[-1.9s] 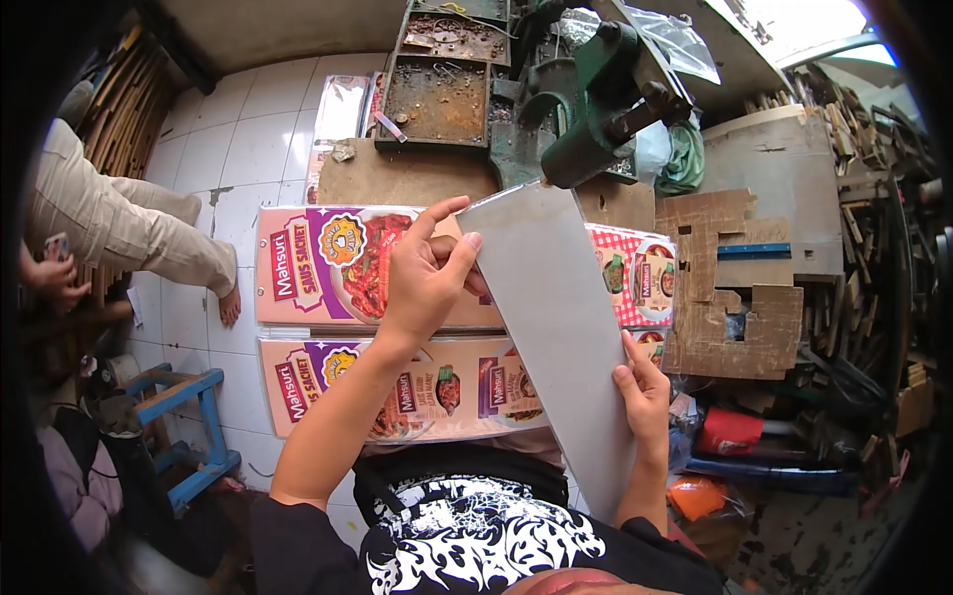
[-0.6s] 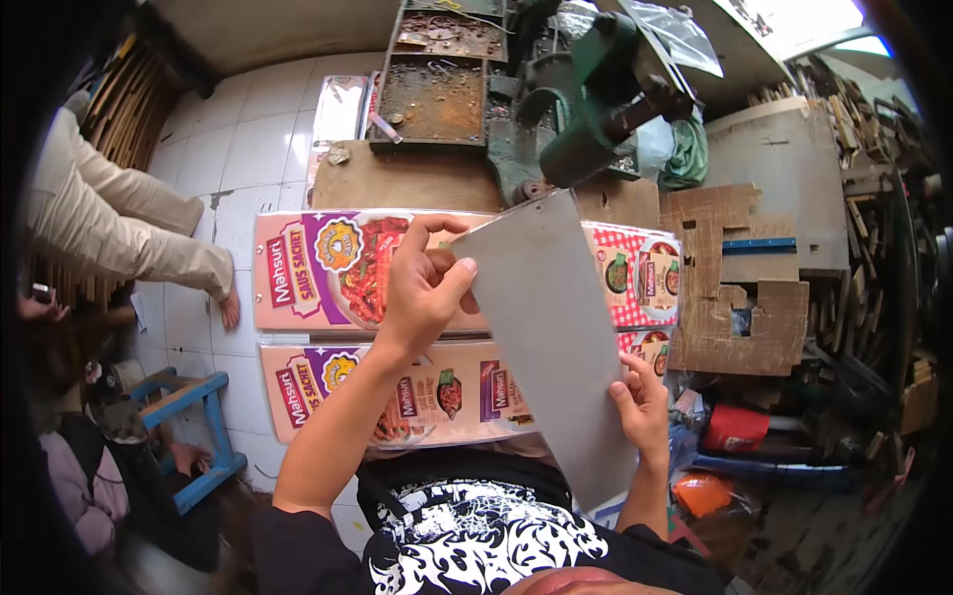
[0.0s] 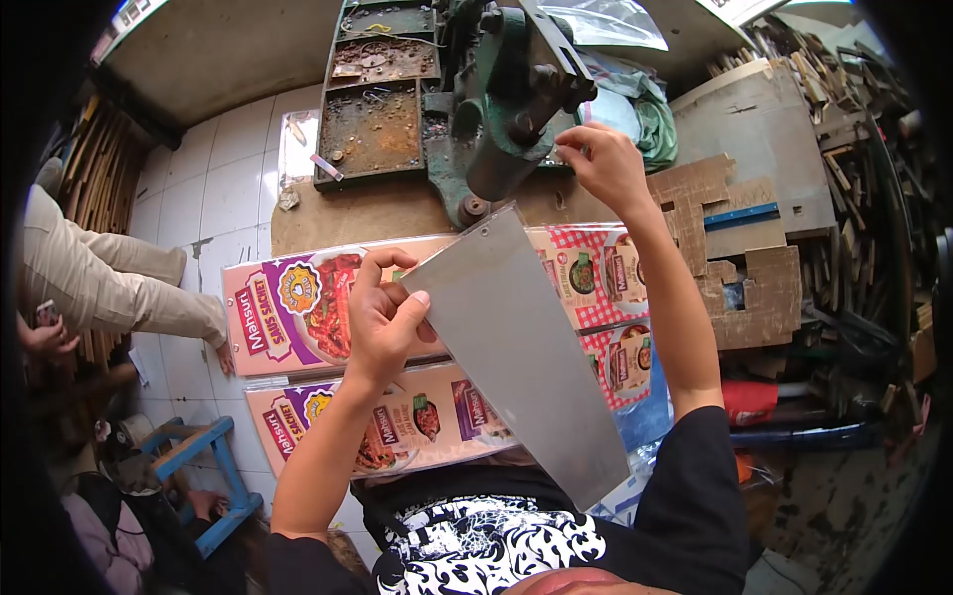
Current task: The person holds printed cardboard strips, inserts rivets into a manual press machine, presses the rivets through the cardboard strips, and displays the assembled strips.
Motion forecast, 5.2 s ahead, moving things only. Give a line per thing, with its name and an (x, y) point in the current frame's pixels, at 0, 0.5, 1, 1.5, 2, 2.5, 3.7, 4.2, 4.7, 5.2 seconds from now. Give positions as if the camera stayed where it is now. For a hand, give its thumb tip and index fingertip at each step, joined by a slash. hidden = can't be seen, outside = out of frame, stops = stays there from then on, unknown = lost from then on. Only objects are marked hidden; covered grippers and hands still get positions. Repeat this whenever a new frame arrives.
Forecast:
printed cardboard strip with grey back: (521, 350) (515, 345) (509, 352) (511, 352) (512, 352) (547, 341) (531, 321) (537, 327) (542, 334) (543, 332)
left hand: (420, 296)/(410, 260) (422, 296)/(411, 259) (417, 309)/(404, 271) (417, 307)/(404, 268) (421, 303)/(408, 265) (460, 258)/(446, 231) (454, 244)/(439, 214) stops
right hand: (565, 148)/(564, 143) (532, 170)/(534, 165) (495, 198)/(484, 180) (491, 213)/(479, 190) (580, 363)/(581, 313) (587, 348)/(599, 301) unknown

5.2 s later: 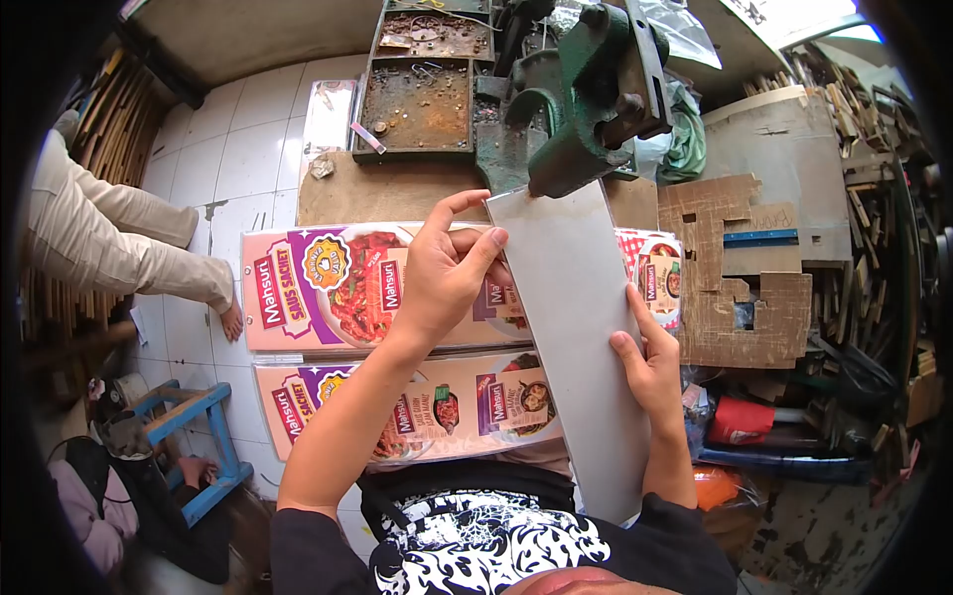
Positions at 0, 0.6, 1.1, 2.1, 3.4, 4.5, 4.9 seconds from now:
printed cardboard strip with grey back: (579, 335) (577, 335) (577, 335) (594, 353) (618, 359) (506, 504) (470, 468)
left hand: (503, 234)/(487, 200) (501, 231)/(486, 199) (502, 233)/(486, 200) (469, 223)/(484, 204) (498, 241)/(497, 210) (361, 556)/(366, 541) (203, 465)/(205, 450)
right hand: (613, 336)/(630, 290) (614, 334)/(630, 288) (613, 334)/(629, 288) (642, 365)/(662, 326) unknown

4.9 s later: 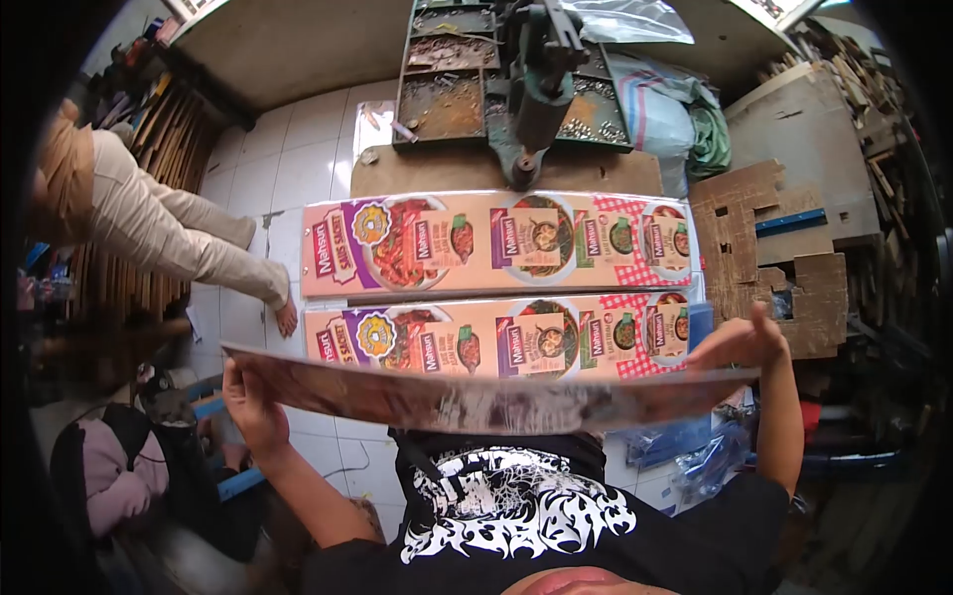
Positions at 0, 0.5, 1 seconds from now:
printed cardboard strip with grey back: (484, 399) (497, 248) (492, 246)
left hand: (244, 370)/(249, 361) (273, 261)/(248, 242) (337, 300)/(299, 270)
right hand: (763, 301)/(690, 360) (727, 273)/(732, 251) (666, 296)/(692, 251)

